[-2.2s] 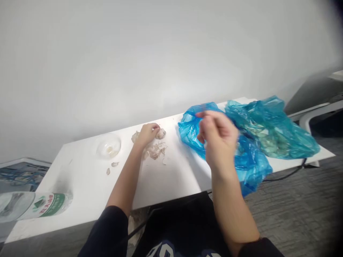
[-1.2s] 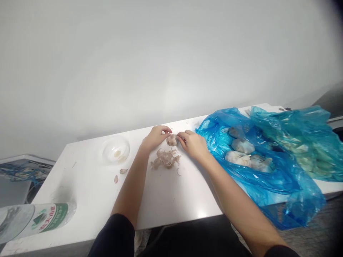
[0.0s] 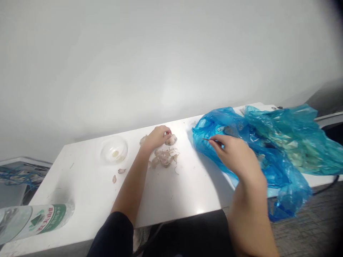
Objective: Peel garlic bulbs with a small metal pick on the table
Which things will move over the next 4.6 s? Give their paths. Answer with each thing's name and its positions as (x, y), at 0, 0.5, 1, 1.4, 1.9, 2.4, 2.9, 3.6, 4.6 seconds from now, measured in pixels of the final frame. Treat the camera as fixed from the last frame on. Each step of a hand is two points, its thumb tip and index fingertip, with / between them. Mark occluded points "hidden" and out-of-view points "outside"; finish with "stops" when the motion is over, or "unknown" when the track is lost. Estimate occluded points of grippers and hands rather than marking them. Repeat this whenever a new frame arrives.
small metal pick: (208, 140) (246, 143) (274, 127) (273, 127) (289, 138) (313, 126) outside outside outside
garlic bulb: (171, 139) (227, 140) (233, 140) (233, 140) (233, 140) (233, 140) (233, 140) (233, 140) hidden
blue plastic bag: (248, 153) (248, 153) (253, 146) (249, 139) (256, 146) (262, 141) (275, 141) (279, 140) (287, 137)
left hand: (169, 135)/(171, 138) (226, 133)/(224, 135) (223, 133)/(230, 123) (218, 111)/(214, 109) (246, 129)/(244, 127) (260, 134)/(278, 129) (264, 143)/(261, 141) (251, 127)/(255, 132) (268, 149)/(264, 151)
right hand: (210, 141)/(207, 144) (256, 149)/(246, 141) (285, 130)/(278, 114) (288, 132)/(279, 112) (307, 141)/(285, 140) (328, 131)/(305, 129) outside/(334, 121) outside outside

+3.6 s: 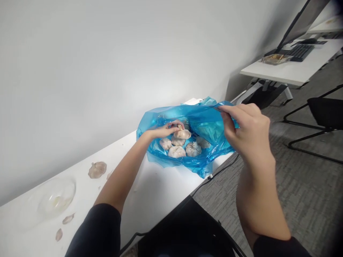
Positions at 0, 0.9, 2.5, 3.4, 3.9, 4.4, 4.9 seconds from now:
small metal pick: (217, 109) (216, 111) (169, 162) (128, 154) stops
garlic bulb: (182, 133) hidden (127, 158) (123, 159) stops
blue plastic bag: (188, 137) (191, 134) (175, 156) stops
left hand: (179, 128)/(183, 131) (195, 142)/(195, 144) (125, 154)/(127, 156) (119, 154)/(124, 155) stops
right hand: (225, 113)/(214, 109) (226, 117)/(218, 112) (182, 174)/(169, 166) (129, 154)/(131, 154) (131, 152)/(130, 152) stops

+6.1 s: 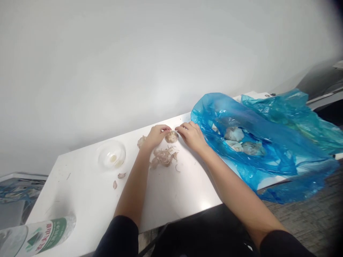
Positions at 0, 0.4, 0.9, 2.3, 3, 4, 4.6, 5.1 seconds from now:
small metal pick: (176, 131) (176, 132) (174, 132) (177, 140) (175, 135) (173, 134) (178, 145) (176, 135)
right hand: (179, 131)/(175, 131) (179, 132)/(175, 132) (179, 132)/(174, 131) (179, 138)/(176, 141) (178, 136)/(176, 138) (176, 135)/(172, 137) (185, 142)/(180, 147) (181, 135)/(177, 137)

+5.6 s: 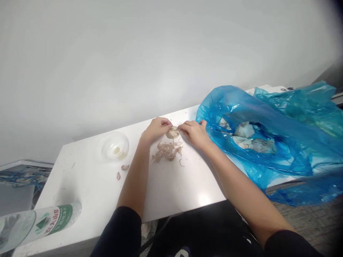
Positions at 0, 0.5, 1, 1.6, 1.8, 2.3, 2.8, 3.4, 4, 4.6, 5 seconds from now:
small metal pick: (178, 128) (177, 131) (177, 131) (177, 132) (178, 133) (187, 142) (181, 128) (176, 131) stops
right hand: (182, 129)/(178, 130) (181, 130)/(177, 132) (182, 130)/(177, 132) (181, 130)/(176, 132) (182, 132)/(177, 135) (193, 139)/(188, 145) (186, 129)/(181, 128) (179, 131)/(176, 132) stops

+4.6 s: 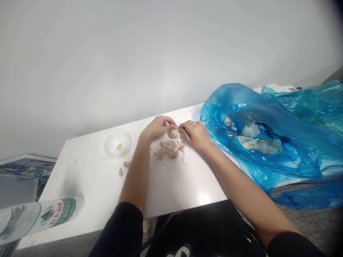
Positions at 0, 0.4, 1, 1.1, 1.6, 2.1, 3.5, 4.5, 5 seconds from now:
small metal pick: (180, 128) (180, 126) (179, 128) (179, 128) (181, 131) (181, 131) (185, 138) (180, 131) (185, 140)
left hand: (173, 127)/(176, 129) (174, 125)/(176, 127) (175, 127)/(175, 129) (175, 128)/(175, 130) (176, 128)/(178, 131) (176, 128)/(178, 132) (177, 127)/(168, 132) (174, 127)/(168, 130) (170, 122)/(165, 128)
right hand: (182, 129)/(179, 129) (183, 128)/(181, 128) (183, 128)/(180, 129) (183, 129)/(179, 129) (184, 130)/(180, 132) (184, 131)/(181, 133) (190, 135)/(186, 140) (185, 131)/(180, 133) (192, 138)/(187, 141)

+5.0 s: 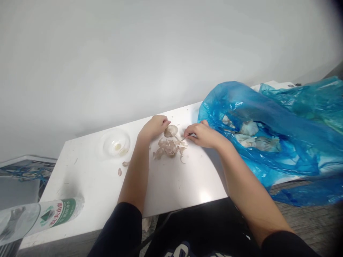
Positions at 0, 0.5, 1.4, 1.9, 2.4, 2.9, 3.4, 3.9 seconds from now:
small metal pick: (183, 139) (178, 130) (181, 139) (188, 136) (181, 130) (184, 133) (186, 126) (189, 126)
left hand: (168, 122)/(163, 128) (170, 122)/(164, 127) (166, 120)/(162, 127) (163, 117)/(162, 124) (171, 120)/(170, 125) (170, 119)/(168, 125) (170, 118)/(169, 123) (168, 116)/(168, 122)
right hand: (190, 137)/(186, 140) (183, 129)/(179, 131) (185, 136)/(182, 141) (194, 133)/(190, 137) (185, 132)/(181, 133) (189, 131)/(185, 132) (192, 126)/(188, 127) (196, 127)/(193, 128)

